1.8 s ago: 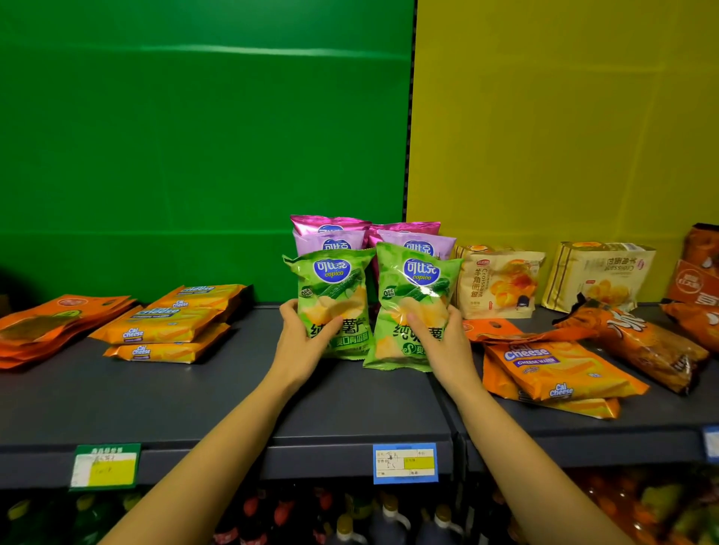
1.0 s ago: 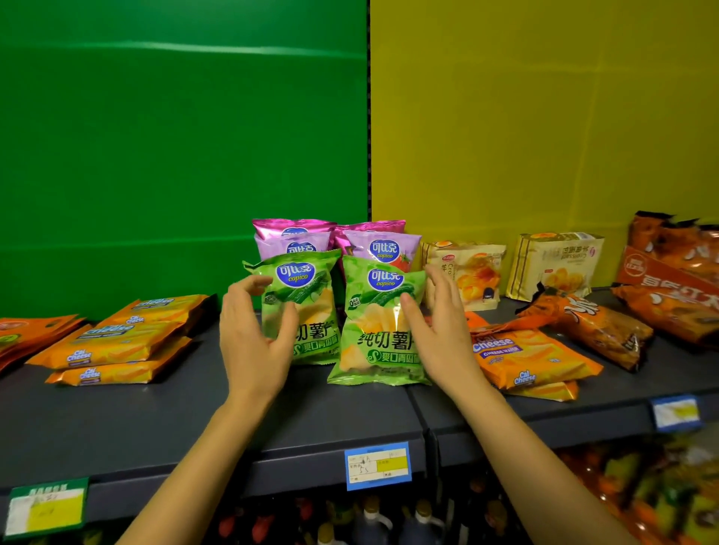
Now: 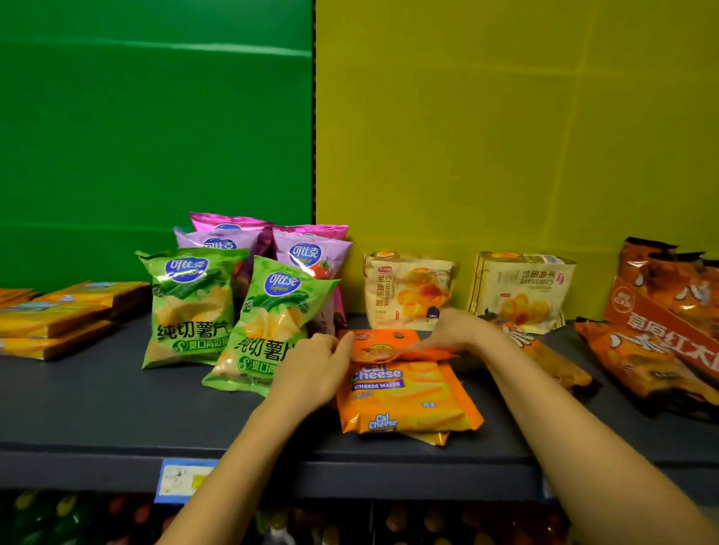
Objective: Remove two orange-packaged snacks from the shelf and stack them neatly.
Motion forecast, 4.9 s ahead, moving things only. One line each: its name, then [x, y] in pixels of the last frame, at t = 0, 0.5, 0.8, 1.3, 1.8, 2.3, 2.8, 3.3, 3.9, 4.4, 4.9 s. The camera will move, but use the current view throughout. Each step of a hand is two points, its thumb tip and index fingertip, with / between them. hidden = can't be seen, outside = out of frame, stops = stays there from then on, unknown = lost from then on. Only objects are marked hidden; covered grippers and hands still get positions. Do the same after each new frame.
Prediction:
orange spicy strip packet: [418, 351] [421, 328] [482, 299] [529, 283] [536, 240] [259, 226] outside outside outside outside outside
orange spicy strip packet: [373, 343] [375, 350] [399, 346] [422, 332] [392, 251] outside outside outside outside outside outside
left hand: [353, 326]/[339, 364] [363, 344]/[340, 365] [393, 347]/[344, 348] [393, 318]/[390, 317] [342, 266]/[350, 255] outside outside outside outside outside outside
right hand: [396, 347]/[428, 330] [454, 298]/[468, 313] [508, 265]/[508, 284] [573, 267]/[563, 280] [596, 236]/[586, 243] [326, 216]/[309, 229] outside outside outside outside outside

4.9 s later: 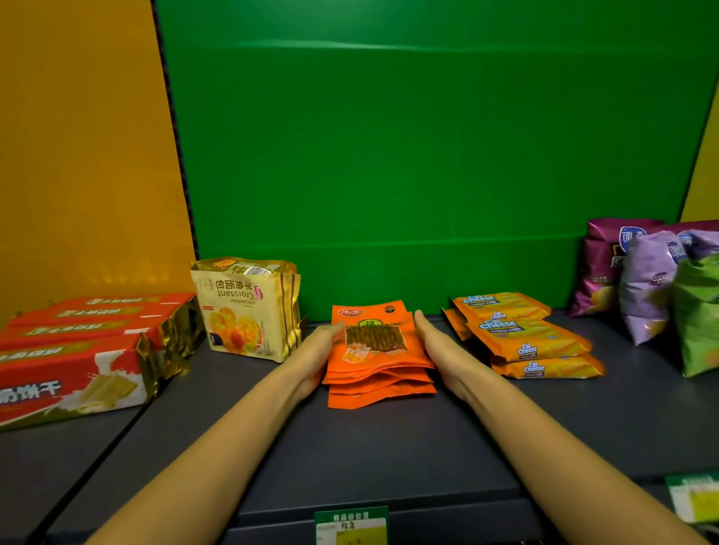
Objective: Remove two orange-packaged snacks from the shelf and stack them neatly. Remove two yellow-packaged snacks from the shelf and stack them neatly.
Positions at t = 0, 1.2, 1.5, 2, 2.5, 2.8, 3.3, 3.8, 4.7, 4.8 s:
orange spicy strip packet: [379, 371] [354, 381] [354, 381] hidden hidden hidden hidden hidden hidden hidden
yellow croissant pack: [247, 308] [247, 308] [255, 309] [257, 258] [164, 279] [100, 298] [227, 281] outside outside outside
yellow croissant pack: outside outside outside outside outside outside outside [351, 286] outside outside
left hand: [347, 322]/[360, 329] [256, 332]/[270, 340] [31, 373]/[47, 386] outside outside outside outside [334, 314]/[303, 264] outside outside
right hand: [410, 305]/[385, 333] [323, 298]/[350, 258] [244, 301]/[299, 265] [241, 236]/[276, 219] [125, 253]/[186, 236] [36, 282]/[115, 245] [225, 259]/[233, 232] outside unknown

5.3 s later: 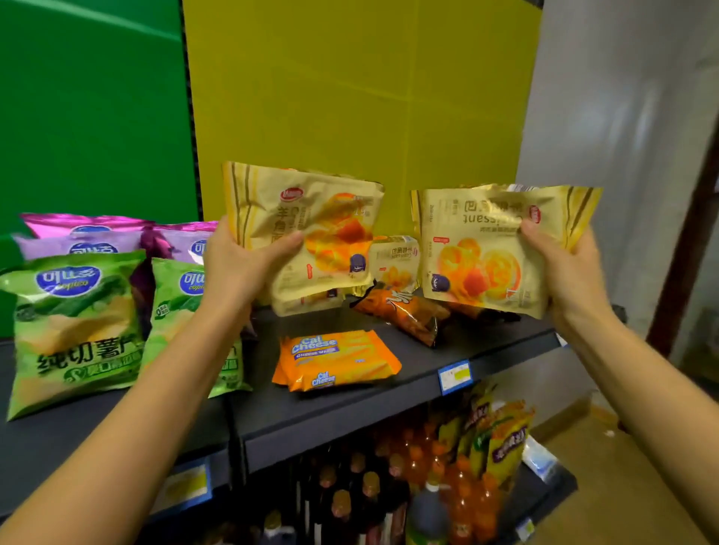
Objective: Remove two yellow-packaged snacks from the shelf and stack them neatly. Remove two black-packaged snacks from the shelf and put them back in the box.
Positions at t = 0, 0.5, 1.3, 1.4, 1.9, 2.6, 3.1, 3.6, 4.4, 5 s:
yellow croissant pack: [494, 247] [459, 234] [408, 272] [404, 275] [410, 273] stops
yellow croissant pack: [309, 233] [326, 252] [323, 291] [325, 291] stops
black and orange snack bag: [402, 311] [402, 311] [402, 311] [402, 311] [402, 311] [410, 310] [414, 300] [494, 223] [504, 259] [507, 263]
black and orange snack bag: hidden [498, 285] [498, 285] [498, 285] [498, 285] [523, 289] [543, 283] [636, 222] [603, 244] [595, 248]
left hand: [306, 236]/[265, 215] [326, 249]/[286, 239] [325, 291]/[260, 286] [327, 280]/[261, 273] [335, 265]/[320, 235] [430, 298]/[387, 298] [437, 299]/[395, 292] [513, 241]/[489, 219] [521, 261]/[488, 248] [521, 251]/[493, 257]
right hand: [517, 219]/[533, 209] [471, 209]/[475, 200] [418, 264]/[416, 251] [419, 271]/[422, 247] [446, 258]/[450, 239] [465, 288]/[470, 283] [477, 284]/[476, 272] [556, 224]/[550, 216] [538, 257]/[531, 247] [527, 258]/[529, 240]

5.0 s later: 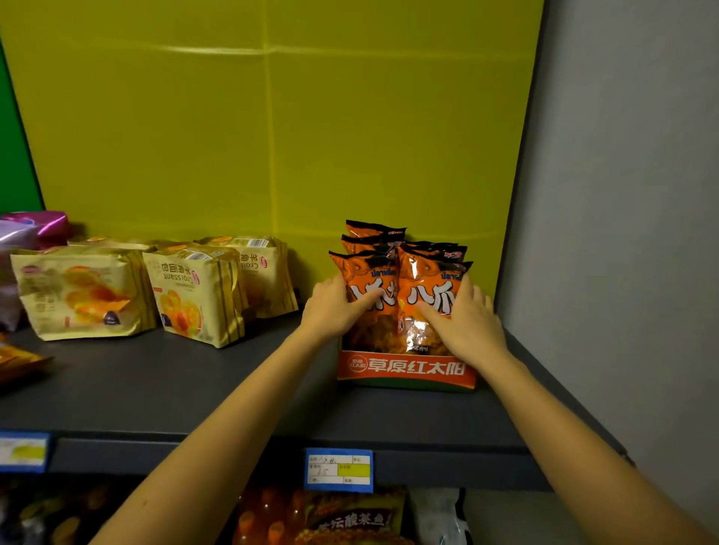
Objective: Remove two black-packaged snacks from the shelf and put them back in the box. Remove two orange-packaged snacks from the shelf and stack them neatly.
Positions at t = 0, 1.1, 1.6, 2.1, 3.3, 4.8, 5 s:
orange Cal Cheese wafer pack: [18, 361] [18, 361] outside [29, 339] [161, 307] outside outside
orange Cal Cheese wafer pack: hidden outside outside outside [43, 369] outside outside
left hand: [387, 284]/[364, 288] outside outside outside [24, 361]/[5, 333] outside outside
right hand: [417, 299]/[463, 267] [41, 340]/[55, 343] outside outside/[6, 313] [135, 272]/[161, 270] outside outside

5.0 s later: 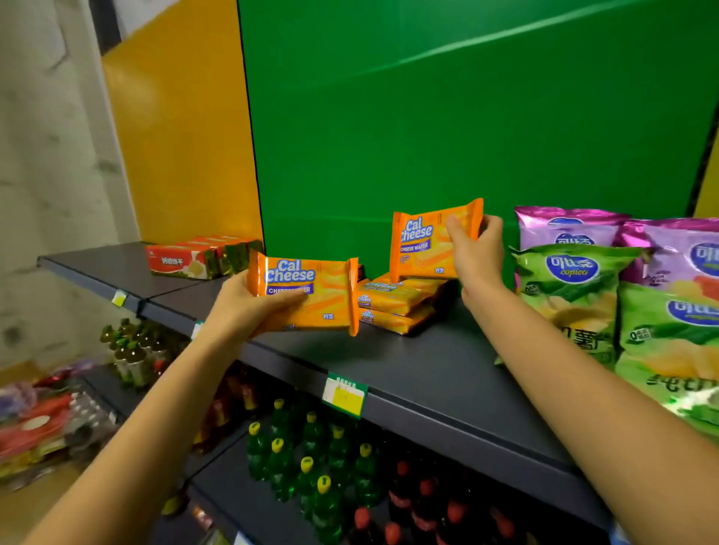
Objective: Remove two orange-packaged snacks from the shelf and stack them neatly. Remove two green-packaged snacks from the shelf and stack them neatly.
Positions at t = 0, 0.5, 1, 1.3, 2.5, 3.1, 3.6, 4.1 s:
green potato chip bag: [672, 354] [672, 354] [672, 354] [672, 354] [672, 354] [672, 354] outside [709, 327]
orange Cal Cheese wafer pack: [436, 242] [434, 235] [412, 265] stops
orange Cal Cheese wafer pack: [306, 293] [371, 282] [399, 293] [391, 291] [390, 287] [382, 285] stops
left hand: [303, 291]/[292, 278] [368, 277]/[363, 269] [388, 278]/[367, 274] [373, 266]/[382, 281] [368, 257]/[374, 268] [467, 299]/[462, 286] [580, 334]/[566, 306] [570, 331]/[548, 304]
right hand: [450, 216]/[464, 218] [453, 227]/[460, 230] [435, 259]/[440, 254] [430, 254]/[449, 263] [417, 270]/[417, 285] [657, 346]/outside outside [685, 336]/outside

